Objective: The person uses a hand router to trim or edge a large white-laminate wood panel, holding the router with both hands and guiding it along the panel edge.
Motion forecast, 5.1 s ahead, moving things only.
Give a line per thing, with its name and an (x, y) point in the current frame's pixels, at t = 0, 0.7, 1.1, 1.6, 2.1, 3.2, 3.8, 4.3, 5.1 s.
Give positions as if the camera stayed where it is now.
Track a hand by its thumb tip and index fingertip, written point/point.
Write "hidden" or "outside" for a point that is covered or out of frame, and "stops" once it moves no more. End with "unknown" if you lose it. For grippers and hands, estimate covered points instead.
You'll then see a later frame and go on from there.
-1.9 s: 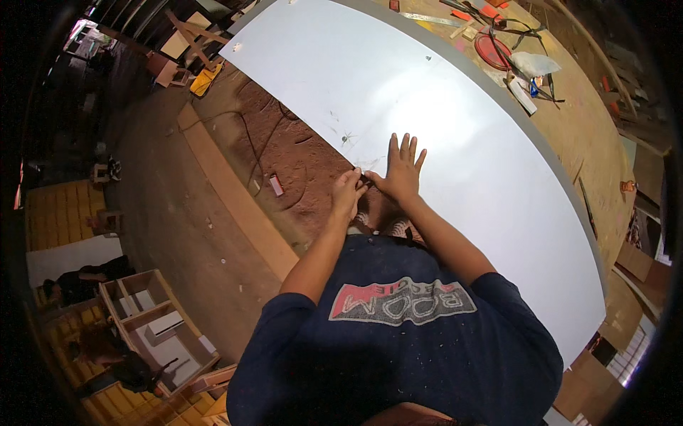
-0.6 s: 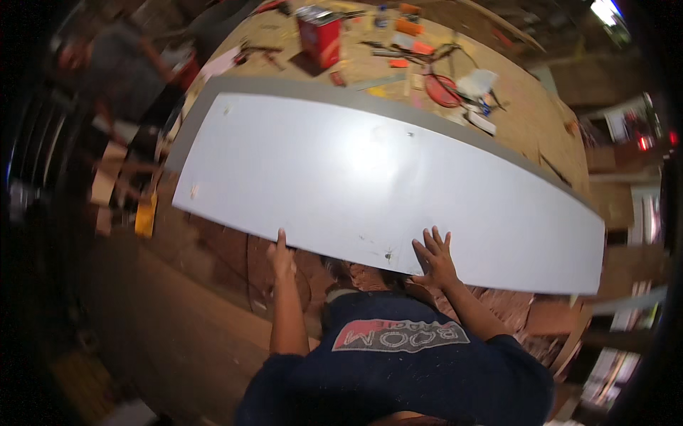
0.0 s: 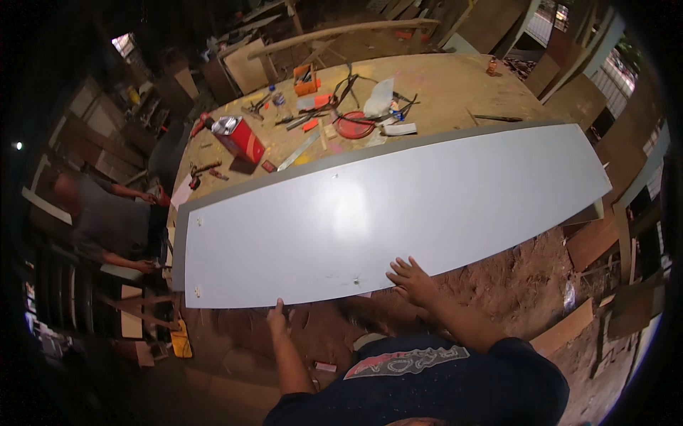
left hand: (279, 299)/(280, 300) (473, 275)/(467, 251) (544, 252)/(551, 234) (584, 222)/(589, 204) (605, 210)/(604, 198) (607, 182)/(603, 184) (579, 139)/(575, 134) (573, 137)/(571, 139) (521, 58)/(515, 60)
right hand: (398, 290)/(388, 273) (506, 275)/(506, 265) (539, 306)/(538, 306) (573, 298)/(571, 299) (612, 239)/(611, 242) (614, 177)/(612, 179) (592, 141)/(590, 142) (578, 120)/(577, 121) (520, 60)/(519, 62)

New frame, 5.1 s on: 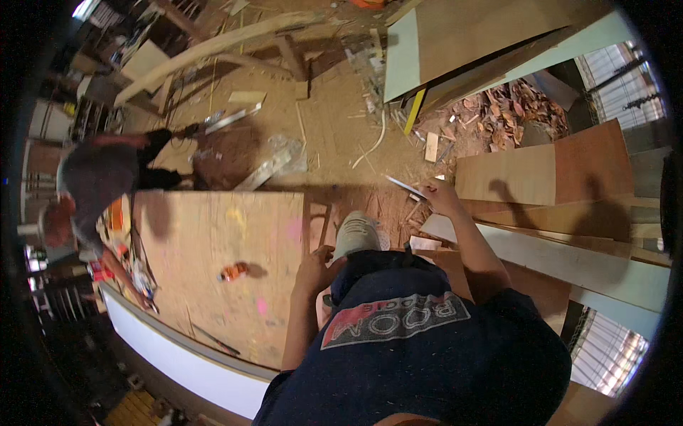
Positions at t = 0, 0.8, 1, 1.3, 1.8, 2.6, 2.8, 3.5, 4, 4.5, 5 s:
left hand: (343, 259)/(330, 250) (351, 22)/(345, 22) (332, 17)/(324, 20) (327, 4)/(318, 10) outside outside outside outside outside (176, 2)/(175, 6) (188, 12)/(190, 14)
right hand: (421, 191)/(424, 189) (426, 93)/(430, 99) (412, 47)/(416, 51) outside outside outside outside outside outside outside (150, 21)/(146, 23)

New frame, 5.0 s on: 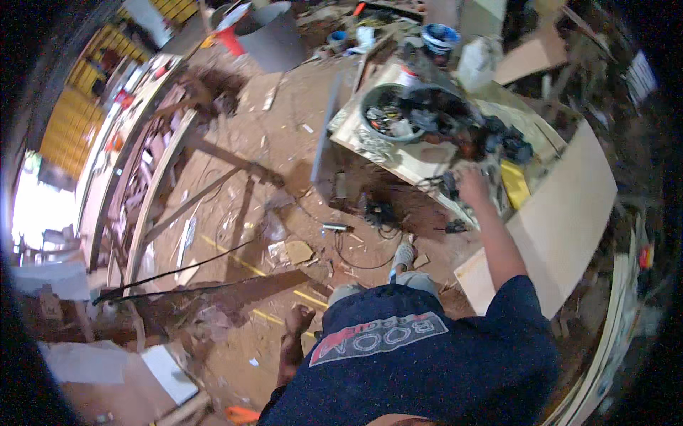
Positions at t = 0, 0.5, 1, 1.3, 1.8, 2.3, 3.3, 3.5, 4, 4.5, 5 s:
corded hand router: (455, 183) (462, 183) (463, 219) (526, 179) (574, 187) (471, 114) (291, 50) (285, 48) (284, 14) outside outside
white power strip with black cable: (335, 228) (335, 228) (335, 228) (335, 228) (325, 229) (237, 149) (252, 127) (232, 118) (210, 117) (221, 93) (211, 57)
left hand: (316, 312)/(307, 309) (337, 315)/(328, 315) (381, 243)/(367, 220) (373, 261)/(373, 252) (258, 201)/(273, 204) (133, 81)/(148, 75) (177, 88)/(181, 88) (153, 80)/(156, 78) (157, 66)/(158, 67) (157, 48)/(158, 50) (164, 19)/(163, 24)
right hand: (464, 186)/(464, 170) (478, 191)/(468, 175) (476, 227)/(467, 200) (493, 198)/(510, 165) (570, 174)/(576, 160) (454, 116)/(467, 87) (269, 66)/(282, 51) (268, 60)/(278, 45) (274, 21)/(280, 8) (252, 1)/outside outside

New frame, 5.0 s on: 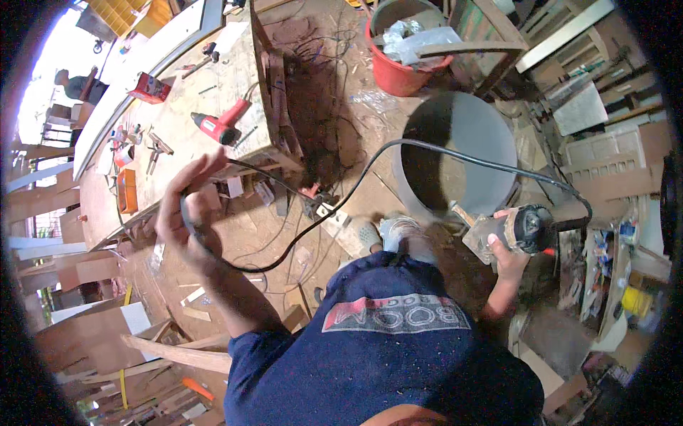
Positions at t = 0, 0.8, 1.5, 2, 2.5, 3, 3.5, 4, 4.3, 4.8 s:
corded hand router: (510, 232) outside outside outside outside outside outside outside outside outside
white power strip with black cable: (332, 215) (322, 41) (293, 13) outside outside outside outside outside outside outside
left hand: (192, 200)/(195, 158) outside outside (285, 41)/(277, 40) (290, 46)/(281, 51) (301, 37)/(302, 43) outside outside outside outside
right hand: (490, 237)/(505, 215) (385, 11)/outside outside outside unknown

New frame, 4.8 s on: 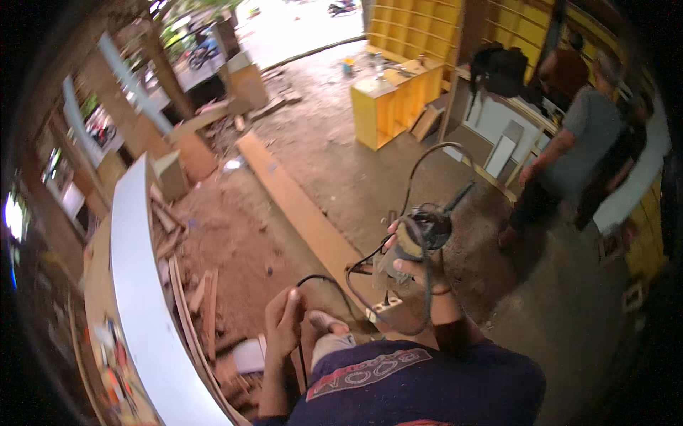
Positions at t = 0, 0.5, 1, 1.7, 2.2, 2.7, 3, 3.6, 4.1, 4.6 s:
corded hand router: (418, 236) (295, 154) (247, 133) (210, 130) (189, 132) (170, 125) (169, 124) (159, 125) (153, 135) (151, 135)
white power strip with black cable: (384, 307) (276, 236) (213, 219) hidden hidden (243, 274) stops
left hand: (295, 287)/(305, 305) (169, 202)/(176, 211) (193, 171)/(196, 177) (200, 179)/(201, 183) (182, 145)/(179, 144) (174, 117)/(167, 122) (173, 117)/(162, 119) (162, 120)/(159, 128) (149, 130)/(148, 139) (153, 128)/(156, 138)
right hand: (398, 263)/(403, 224) (283, 170)/(289, 150) (245, 144)/(246, 132) (210, 135)/(209, 130) (190, 135)/(187, 131) (178, 126)/(170, 124) (177, 125)/(166, 127) (164, 127)/(157, 127) (152, 136)/(146, 138) (151, 138)/(145, 139)

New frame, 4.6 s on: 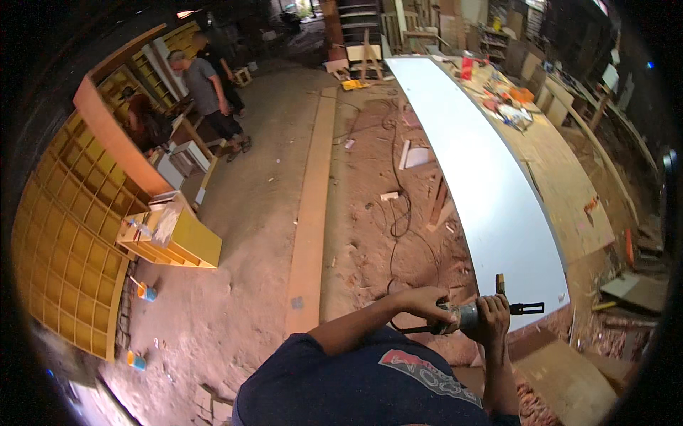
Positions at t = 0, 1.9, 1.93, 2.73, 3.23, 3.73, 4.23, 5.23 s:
corded hand router: (461, 317) (468, 297) (470, 297) (486, 346) (468, 360) (450, 360) (444, 354) (443, 350)
left hand: (452, 323)/(446, 310) (453, 306)/(480, 276) (455, 306)/(481, 276) (474, 330)/(486, 323) (451, 349)/(467, 338) (382, 349)/(380, 341) (388, 348)/(388, 345) (383, 338)/(378, 336)
right hand: (465, 315)/(479, 301) (465, 304)/(489, 303) (466, 305)/(490, 304) (485, 352)/(504, 338) (468, 367)/(487, 353) (464, 364)/(474, 349) (459, 354)/(464, 343) (458, 348)/(461, 338)

